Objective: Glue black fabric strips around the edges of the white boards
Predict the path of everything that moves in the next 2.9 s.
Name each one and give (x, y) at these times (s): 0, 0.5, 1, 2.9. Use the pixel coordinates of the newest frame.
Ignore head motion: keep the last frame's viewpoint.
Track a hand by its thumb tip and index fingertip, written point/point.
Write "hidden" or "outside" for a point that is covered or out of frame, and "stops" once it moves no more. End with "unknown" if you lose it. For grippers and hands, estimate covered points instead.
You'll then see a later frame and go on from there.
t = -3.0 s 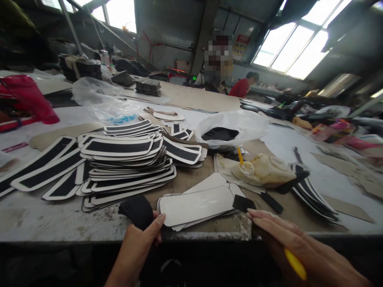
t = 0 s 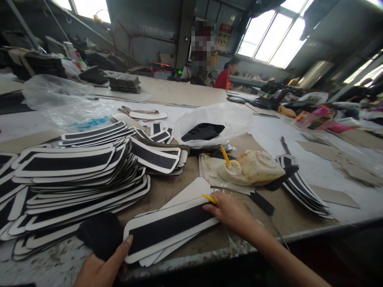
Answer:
yellow-handled glue brush: (212, 201) (220, 197) (233, 203) (237, 233)
white rounded board: (172, 227) (172, 227) (177, 226) (167, 249)
black fabric strip: (172, 226) (175, 226) (178, 225) (169, 246)
right hand: (208, 205)/(211, 207) (216, 202)/(220, 201) (215, 203)/(223, 211) (218, 226)/(220, 238)

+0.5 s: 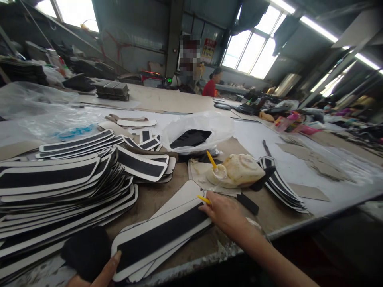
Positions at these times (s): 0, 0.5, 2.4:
yellow-handled glue brush: (208, 202) (218, 207) (221, 235)
white rounded board: (163, 235) (165, 235) (155, 260)
black fabric strip: (163, 235) (166, 234) (157, 257)
right hand: (203, 207)/(208, 205) (201, 208)/(209, 215) (202, 230)/(206, 242)

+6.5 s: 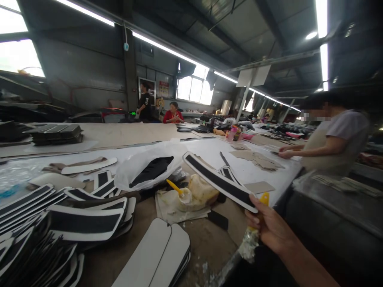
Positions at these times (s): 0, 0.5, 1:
yellow-handled glue brush: (256, 223) (246, 225) (235, 227)
white rounded board: (220, 182) (218, 188) (217, 195)
black fabric strip: (220, 182) (218, 188) (217, 195)

